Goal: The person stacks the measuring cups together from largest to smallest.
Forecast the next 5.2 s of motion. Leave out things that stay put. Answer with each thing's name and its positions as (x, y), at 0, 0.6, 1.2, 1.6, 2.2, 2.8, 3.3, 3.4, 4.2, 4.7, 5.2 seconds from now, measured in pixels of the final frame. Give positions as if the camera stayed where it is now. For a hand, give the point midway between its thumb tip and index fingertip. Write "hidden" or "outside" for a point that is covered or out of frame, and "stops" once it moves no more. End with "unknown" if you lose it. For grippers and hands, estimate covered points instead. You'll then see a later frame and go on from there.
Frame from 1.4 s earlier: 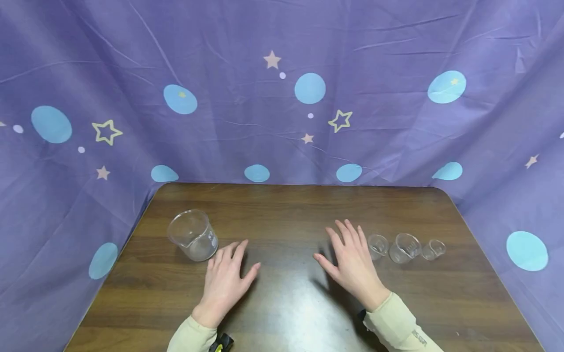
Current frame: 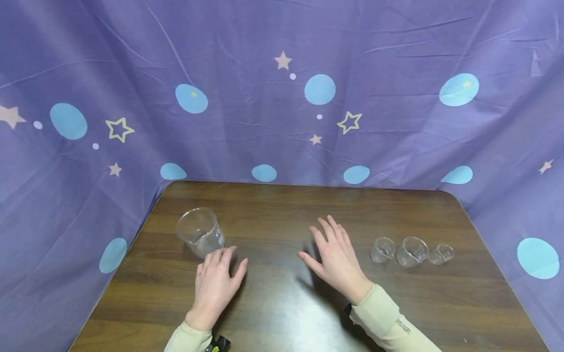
left hand: (234, 254) (224, 254) (219, 254) (214, 256) (203, 258) (184, 255) (175, 250) (173, 249) (168, 242) (168, 237) (171, 235)
right hand: (299, 241) (284, 238) (273, 240) (264, 239) (254, 240) (245, 240) (232, 238) (231, 237) (221, 232) (214, 233) (211, 234)

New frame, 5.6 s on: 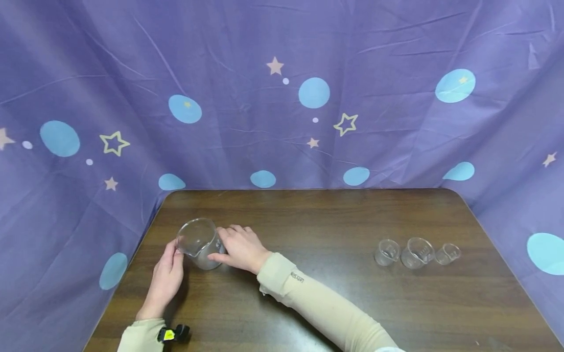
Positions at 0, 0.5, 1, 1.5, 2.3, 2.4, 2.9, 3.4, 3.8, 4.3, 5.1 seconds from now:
large glass beaker: (201, 243) (201, 243) (202, 244) (205, 244) (213, 242) (214, 242) (223, 242) (228, 243) (234, 244) (240, 246) (255, 248)
left hand: (175, 243) (177, 242) (178, 242) (181, 241) (188, 240) (189, 240) (197, 240) (204, 242) (209, 243) (215, 244) (230, 247)
right hand: (207, 244) (206, 243) (207, 244) (209, 242) (216, 241) (218, 241) (225, 239) (232, 239) (237, 242) (244, 244) (258, 245)

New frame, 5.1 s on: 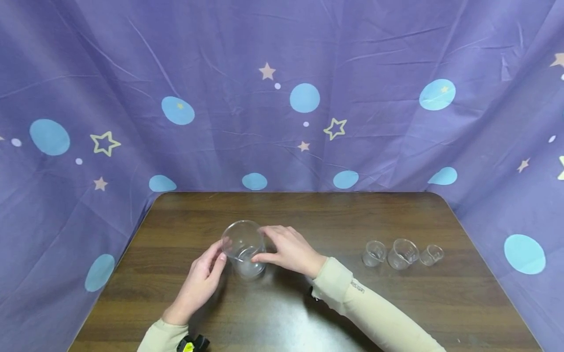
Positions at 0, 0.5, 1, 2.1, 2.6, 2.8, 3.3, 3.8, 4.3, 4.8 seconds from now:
large glass beaker: (245, 248) (253, 249) (261, 251) (277, 254) (285, 254) (287, 255) (292, 260) (296, 264) (298, 270) (299, 273)
left hand: (220, 247) (231, 250) (239, 251) (258, 253) (265, 253) (268, 254) (274, 257) (279, 263) (283, 269) (286, 270)
right hand: (248, 246) (258, 246) (266, 248) unknown

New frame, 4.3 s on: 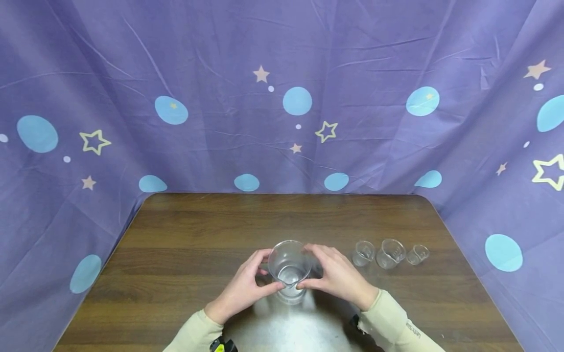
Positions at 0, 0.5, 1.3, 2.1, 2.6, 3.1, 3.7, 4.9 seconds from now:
right hand: (293, 268) (294, 271) (295, 277) (295, 278) (306, 275) (329, 269) (353, 262) (386, 252)

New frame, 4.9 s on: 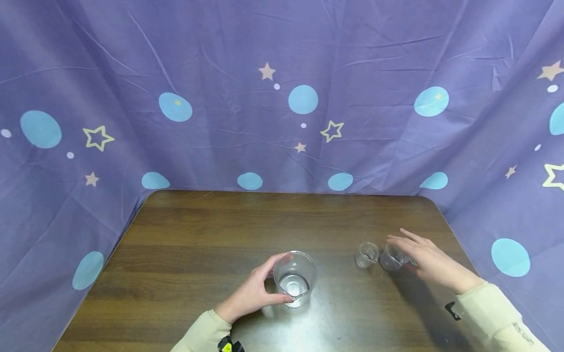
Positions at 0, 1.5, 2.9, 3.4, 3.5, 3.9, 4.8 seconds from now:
medium glass beaker: (394, 257) (394, 257) (395, 260) (389, 261) (387, 261) (381, 258) (368, 263)
right hand: (391, 254) (392, 251) (389, 254) (384, 259) (383, 260) (379, 259) (364, 259)

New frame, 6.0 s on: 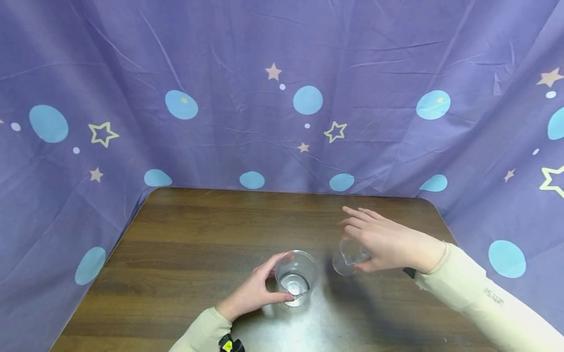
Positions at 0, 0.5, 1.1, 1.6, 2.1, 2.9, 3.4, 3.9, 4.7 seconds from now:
medium glass beaker: (350, 255) (338, 253) (316, 256) (304, 263) (300, 271) (297, 277) (296, 281) stops
right hand: (344, 254) (332, 249) (310, 253) (300, 261) (292, 268) (287, 276) stops

